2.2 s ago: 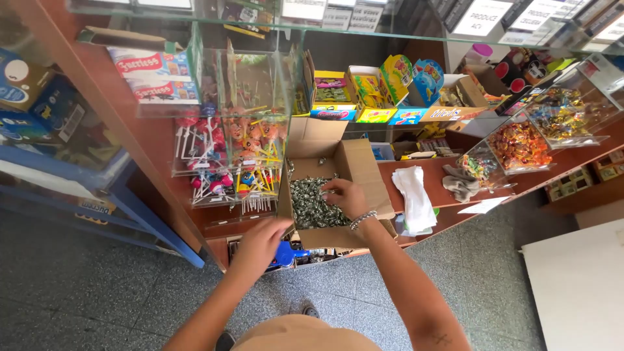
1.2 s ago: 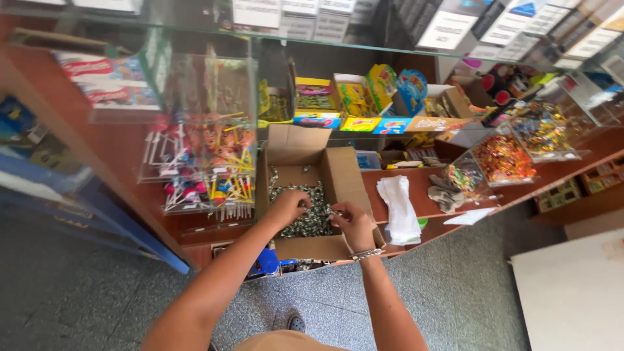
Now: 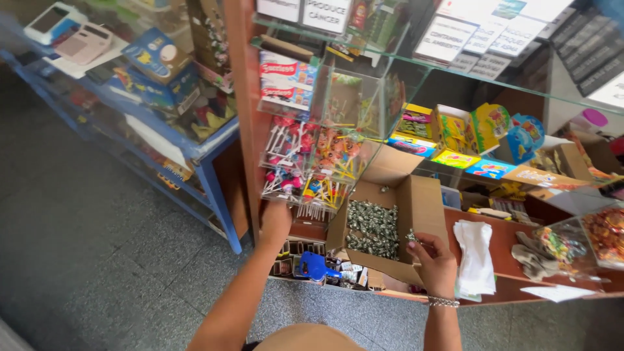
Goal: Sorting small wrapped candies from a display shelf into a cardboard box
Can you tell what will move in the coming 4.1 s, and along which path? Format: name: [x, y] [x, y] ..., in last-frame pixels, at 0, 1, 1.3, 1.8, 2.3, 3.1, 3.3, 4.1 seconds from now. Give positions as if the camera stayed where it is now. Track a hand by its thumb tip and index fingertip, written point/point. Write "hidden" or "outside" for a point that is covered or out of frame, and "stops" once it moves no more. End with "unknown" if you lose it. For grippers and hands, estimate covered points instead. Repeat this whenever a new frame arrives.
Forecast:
handful of silver-green wrapped candies: hidden hidden hidden hidden [374, 210] [332, 230] [288, 219] hidden
left hand: [283, 210]/[288, 202] [238, 309]/[250, 303] [284, 270]/[295, 267] [375, 235]/[385, 206] [371, 211]/[376, 212] [344, 234]/[342, 224] [299, 217]/[294, 211] [284, 207]/[284, 210]
right hand: [412, 243]/[414, 237] [272, 210]/[271, 212] [298, 269]/[292, 255] [368, 313]/[364, 307] [384, 319]/[379, 311] [353, 319]/[347, 311] [341, 322]/[335, 313] [350, 320]/[346, 309]

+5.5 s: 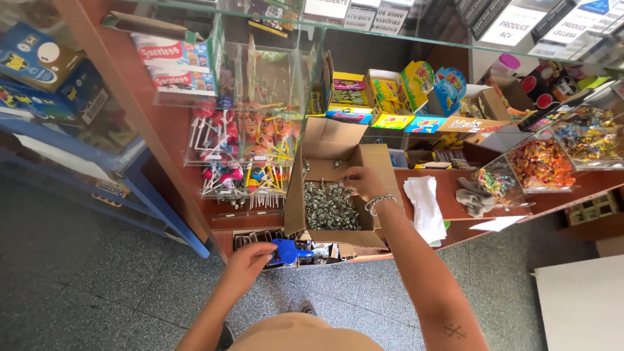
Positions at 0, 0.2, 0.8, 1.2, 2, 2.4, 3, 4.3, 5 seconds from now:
handful of silver-green wrapped candies: [344, 184] [330, 182] [271, 219] [227, 213] hidden hidden hidden hidden hidden
handful of silver-green wrapped candies: hidden hidden hidden hidden hidden hidden hidden [328, 186] [233, 218]
left hand: [269, 257]/[277, 246] [276, 229]/[287, 222] [248, 213]/[265, 208] [213, 215]/[225, 209] [230, 221]/[231, 207] [318, 212]/[327, 212] [311, 207]/[330, 204] [334, 189]/[339, 186] [237, 218]/[238, 209]
right hand: [340, 185]/[339, 181] [332, 180]/[330, 174] [273, 217]/[275, 208] [227, 214]/[229, 199] [267, 272]/[251, 268] [357, 248]/[360, 230] [347, 256]/[347, 240] [347, 258]/[347, 242] [350, 260]/[350, 241]

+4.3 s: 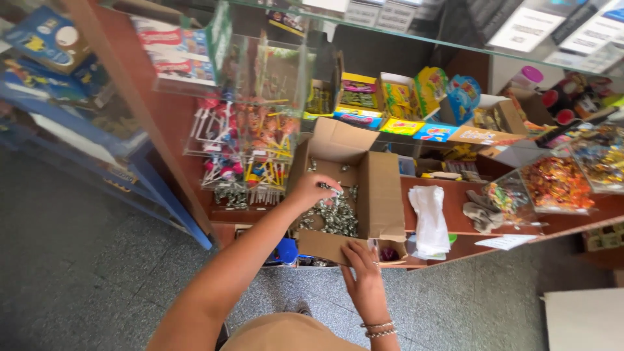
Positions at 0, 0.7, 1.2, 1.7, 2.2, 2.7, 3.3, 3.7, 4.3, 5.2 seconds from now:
handful of silver-green wrapped candies: [329, 189] [231, 214] hidden hidden hidden hidden hidden hidden hidden hidden
handful of silver-green wrapped candies: hidden hidden hidden hidden hidden hidden [344, 204] [339, 190] [232, 208] hidden
left hand: [335, 193]/[340, 190] [234, 214]/[236, 205] [237, 184]/[237, 184] [264, 224]/[270, 220] [317, 218]/[336, 191] [339, 229]/[355, 218] [349, 214]/[351, 204] [346, 197]/[345, 187] [238, 212]/[235, 203] [242, 222]/[245, 212]

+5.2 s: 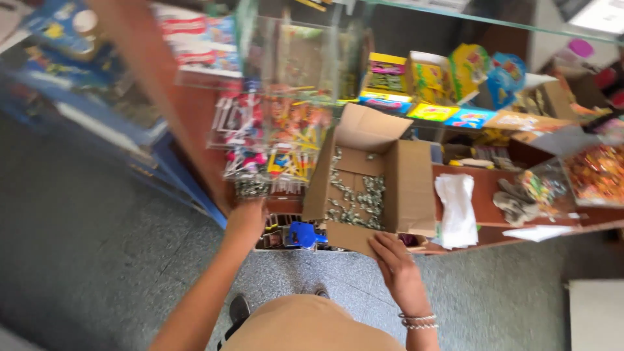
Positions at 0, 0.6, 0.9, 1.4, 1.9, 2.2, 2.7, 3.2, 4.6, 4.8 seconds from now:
open cardboard box: [369, 183] [376, 183] [383, 183] [383, 183] [383, 182] [385, 182] [381, 181] [375, 180] [366, 180] [367, 181]
handful of silver-green wrapped candies: hidden hidden hidden hidden hidden [380, 190] [371, 178] [302, 197] hidden hidden
left hand: [265, 209]/[268, 199] [350, 162]/[347, 161] [338, 183]/[337, 175] [348, 190]/[354, 175] [378, 203]/[381, 176] [378, 199]/[382, 182] [380, 179]/[379, 175] [310, 197]/[312, 188] [263, 180]/[260, 179] [256, 188]/[258, 185]
right hand: [376, 256]/[370, 238] [376, 256]/[369, 241] [383, 255]/[377, 239] [384, 255]/[377, 239] [382, 257]/[376, 238] [383, 258]/[374, 240] [388, 255]/[377, 237] [388, 255]/[378, 235] [379, 257]/[370, 234] [378, 257]/[370, 234]

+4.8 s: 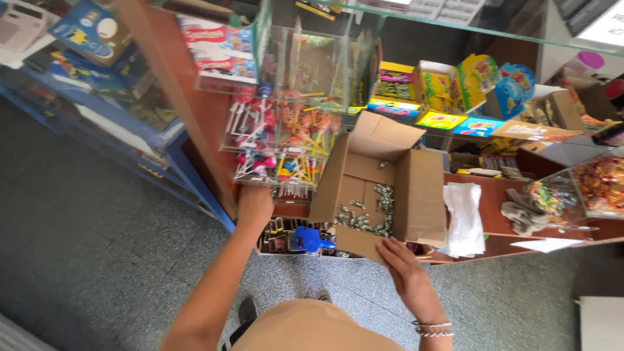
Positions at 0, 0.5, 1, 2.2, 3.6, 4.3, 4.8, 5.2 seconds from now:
handful of silver-green wrapped candies: hidden hidden hidden [386, 224] [374, 199] [286, 227] hidden hidden
left hand: [264, 195]/[267, 192] [361, 208]/[363, 210] [349, 210]/[352, 209] [385, 237]/[392, 215] [381, 202]/[382, 207] [290, 220]/[296, 216] [261, 173]/[261, 171] [265, 192]/[271, 189]
right hand: [385, 267]/[377, 244] [393, 266]/[381, 246] [398, 265]/[382, 245] [405, 261]/[384, 245] [402, 260]/[386, 243] [400, 259]/[386, 242] [395, 260]/[383, 242] [394, 260]/[382, 242]

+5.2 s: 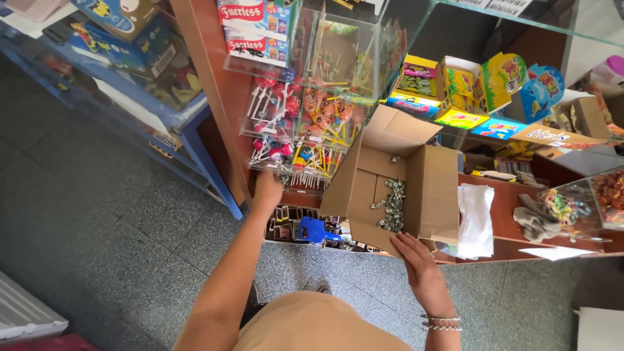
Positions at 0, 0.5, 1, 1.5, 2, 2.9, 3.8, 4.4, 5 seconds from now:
open cardboard box: [390, 183] [390, 184] [394, 188] [401, 189] [402, 189] [399, 190] [394, 190] stops
handful of silver-green wrapped candies: hidden hidden hidden hidden hidden [399, 204] [279, 198] hidden hidden
left hand: [276, 179]/[283, 177] [279, 180]/[284, 167] [370, 209]/[375, 200] [383, 179]/[403, 170] [384, 201]/[403, 193] [396, 206]/[396, 200] [284, 196]/[288, 194] [284, 158]/[288, 151] [280, 176]/[285, 162]
right hand: [403, 258]/[393, 238] [403, 256]/[392, 237] [413, 265]/[394, 241] [418, 268]/[396, 242] [422, 265]/[400, 242] [419, 266]/[395, 243] [417, 259]/[400, 239] [411, 260]/[397, 239] [409, 261]/[391, 237]

